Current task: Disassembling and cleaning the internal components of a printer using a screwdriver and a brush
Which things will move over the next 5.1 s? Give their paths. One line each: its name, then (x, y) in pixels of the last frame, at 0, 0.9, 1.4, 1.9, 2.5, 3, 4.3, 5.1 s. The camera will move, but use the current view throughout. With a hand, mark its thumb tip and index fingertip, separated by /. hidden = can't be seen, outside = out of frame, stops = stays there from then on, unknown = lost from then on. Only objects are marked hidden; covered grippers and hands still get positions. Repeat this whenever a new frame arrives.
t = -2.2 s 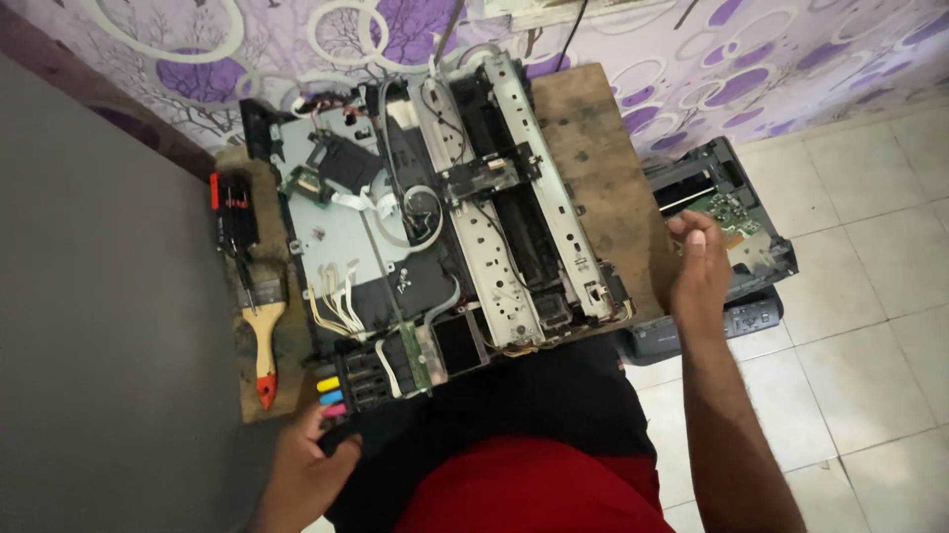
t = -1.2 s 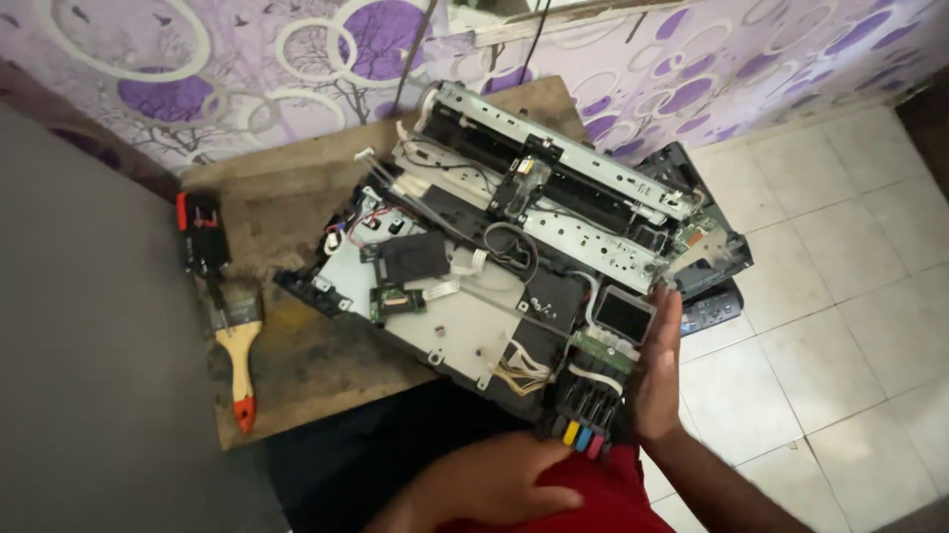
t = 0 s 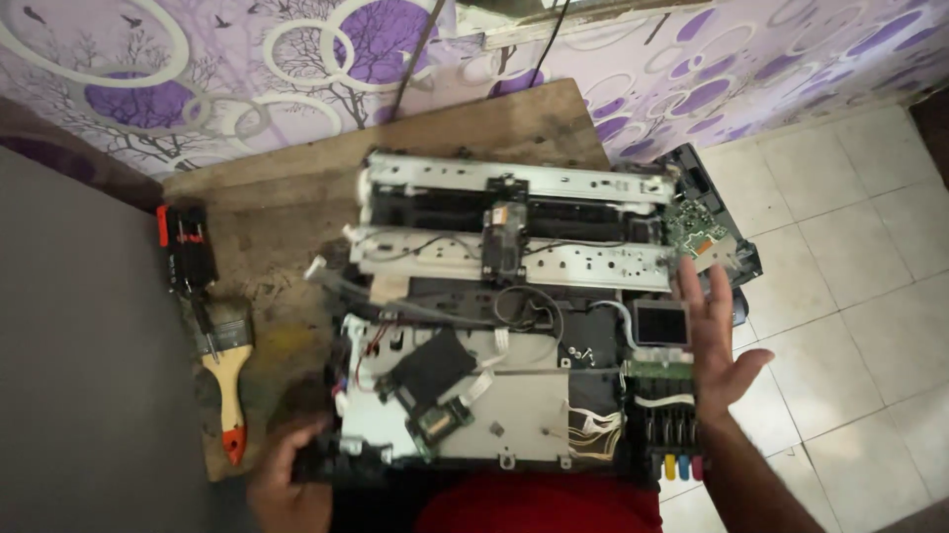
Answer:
open printer chassis: (507, 318) (466, 314) stops
thin black drive belt: (556, 244) (556, 244) (496, 235) (497, 243) (500, 247) (496, 246) stops
left hand: (316, 448)/(324, 421) (290, 449)/(305, 442) (282, 450)/(304, 444) (288, 447)/(305, 444) (279, 461)/(310, 448) (261, 444)/(277, 430) (300, 287)/(294, 292) (308, 288)/(303, 284)
right hand: (766, 355)/(713, 262) (621, 240)/(631, 206) (573, 221)/(575, 210) (603, 251)/(608, 244) (597, 231)/(599, 233) (596, 236)/(604, 234) (604, 241)/(598, 230) (599, 238)/(607, 233)

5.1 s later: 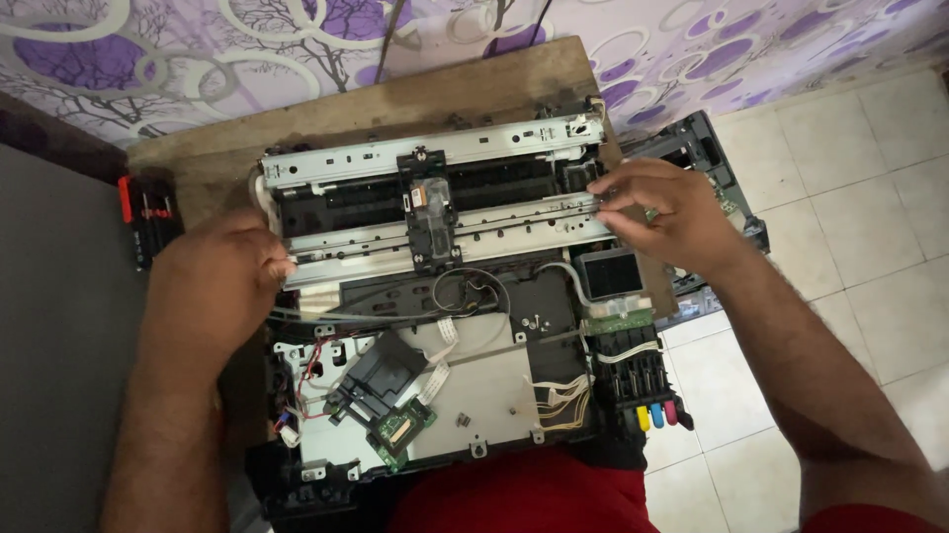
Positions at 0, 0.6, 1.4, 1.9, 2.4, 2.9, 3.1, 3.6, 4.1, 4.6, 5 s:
right hand: (596, 220)/(605, 215) (603, 219)/(599, 196) (689, 195)/(656, 135) (655, 146)/(634, 128) (592, 204)/(598, 199) (598, 207)/(599, 212) (597, 205)/(598, 215) (609, 219)/(609, 214) (617, 214)/(614, 222) (605, 213)/(604, 206) (609, 220)/(600, 206)

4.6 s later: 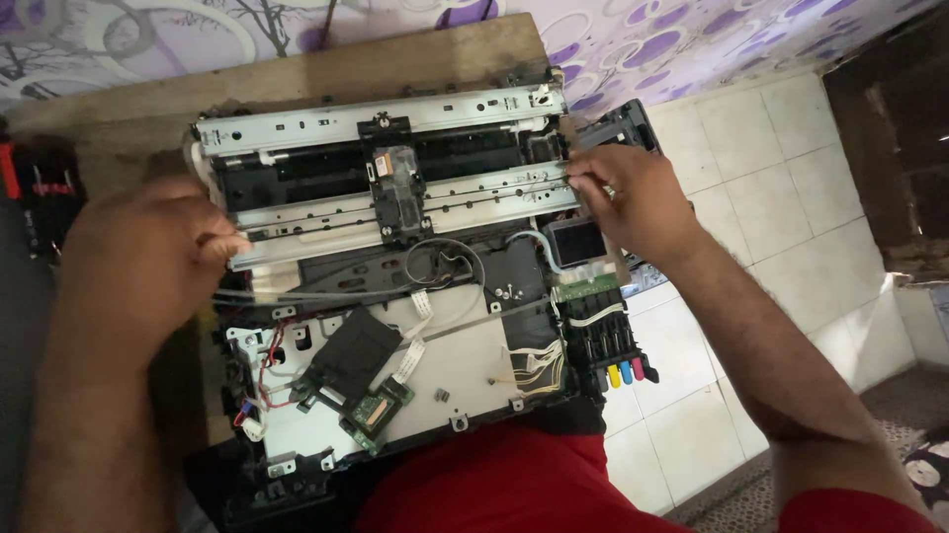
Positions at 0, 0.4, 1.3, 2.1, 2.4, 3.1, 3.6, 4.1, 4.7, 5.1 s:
left hand: (233, 248)/(226, 238) (242, 249)/(221, 236) (245, 249)/(221, 242) (252, 244)/(213, 241) (257, 250)/(215, 242) (266, 245)/(213, 246) (251, 249)/(228, 246) (317, 241)/(302, 211) (328, 230)/(320, 233) (333, 176)/(417, 154)
right hand: (570, 181)/(568, 174) (574, 187)/(565, 173) (578, 185)/(574, 192) (582, 184)/(573, 177) (583, 181)/(574, 179) (588, 164)/(576, 170) (628, 175)/(637, 158) (630, 210)/(640, 187) (622, 217)/(629, 198) (628, 229)/(635, 211)

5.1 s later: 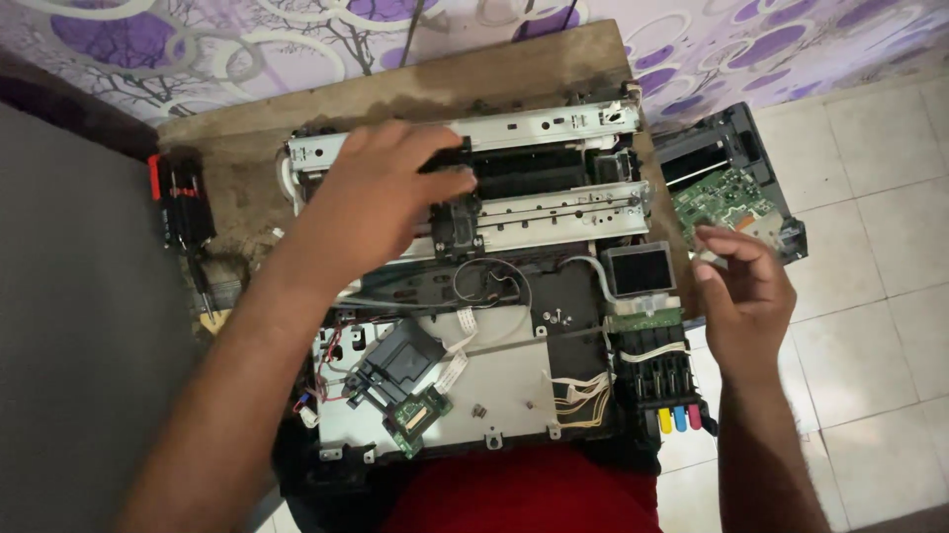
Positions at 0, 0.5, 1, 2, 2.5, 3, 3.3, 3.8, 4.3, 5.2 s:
black printer carriage: (454, 200) (446, 202) (390, 198) (371, 204) (371, 204) (374, 199) (414, 201) (502, 194) (610, 184) (624, 184)
left hand: (399, 199)/(477, 182) (477, 196)/(478, 155) (367, 202)/(421, 208) (477, 275)/(492, 267) (341, 250)/(340, 226) (352, 248)/(337, 261) (377, 245)/(370, 275) (479, 224)/(469, 242) (598, 220)/(568, 258) (600, 216)/(581, 257)
right hand: (702, 265)/(711, 247) (700, 265)/(696, 257) (700, 264)/(695, 258) (692, 262)/(689, 258) (679, 259)/(681, 257) (678, 259)/(681, 259) (678, 259)/(678, 256) stops

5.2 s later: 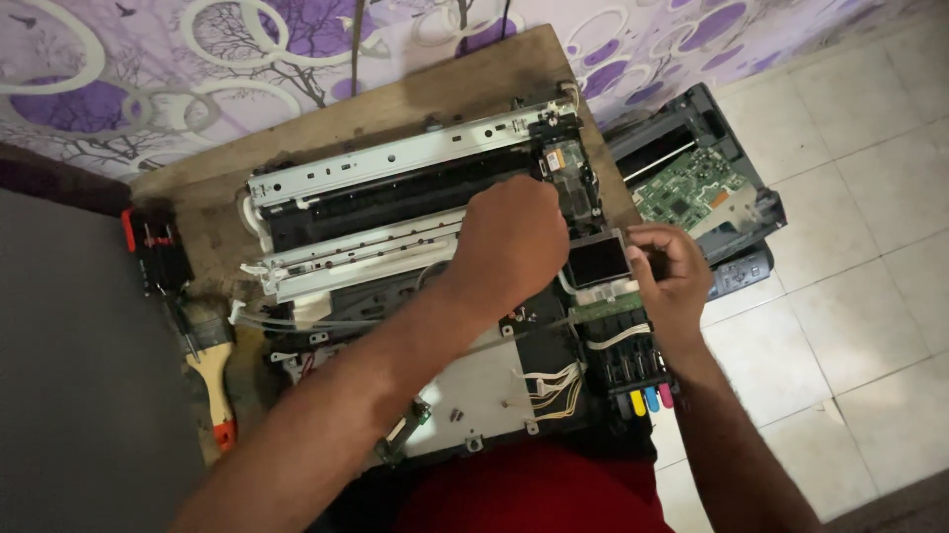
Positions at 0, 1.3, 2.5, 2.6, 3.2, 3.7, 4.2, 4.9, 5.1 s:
black printer carriage: (569, 178) (542, 175) (288, 248) (282, 249) (278, 250) (275, 244) (278, 252) (320, 239) (350, 229)
left hand: (552, 211)/(538, 252) (194, 401)/(197, 380) (232, 385)/(236, 368) (230, 384)/(236, 367) (220, 347)/(197, 330) (302, 263)/(276, 254) (250, 275)/(252, 303) (322, 279)/(315, 307) (355, 270)/(339, 298)
right hand: (639, 237)/(635, 235) (531, 214)/(564, 152) (286, 257)/(343, 263) (295, 257)/(342, 257) (682, 254)/(661, 212) (649, 279)/(632, 228) (642, 277)/(624, 240) stops

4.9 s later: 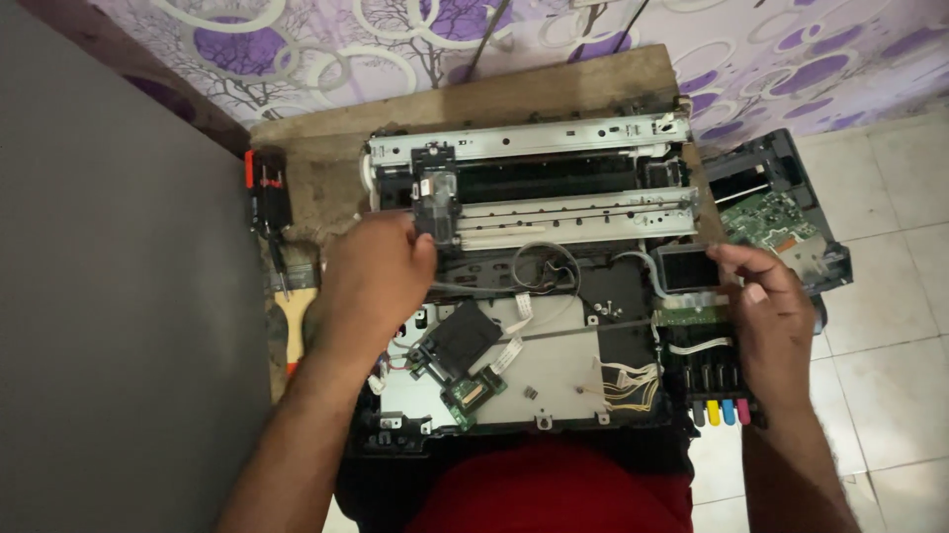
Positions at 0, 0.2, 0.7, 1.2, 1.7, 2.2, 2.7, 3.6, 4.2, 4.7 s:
wooden paintbrush with red tip: (294, 308) (294, 308) (294, 308) (294, 308) (294, 308) (294, 308) (327, 340) (595, 442) (728, 442) (730, 460)
black printer carriage: (434, 201) (461, 198) stops
left hand: (427, 239)/(414, 265) (456, 238)/(435, 261) (359, 255)/(364, 240) (307, 359)/(314, 342) (350, 376)/(363, 346) (333, 360)/(346, 335) (338, 361)/(314, 349) outside/(572, 470) (500, 409)/(479, 370) (478, 391)/(480, 373)
right hand: (748, 286)/(726, 251) (748, 284)/(725, 254) (721, 297)/(717, 255) (753, 342)/(767, 258) (788, 393)/(759, 291) (853, 380)/(780, 291) (904, 403)/(851, 295) (566, 481)/(564, 462) (715, 484)/(687, 427) (728, 507)/(690, 447)

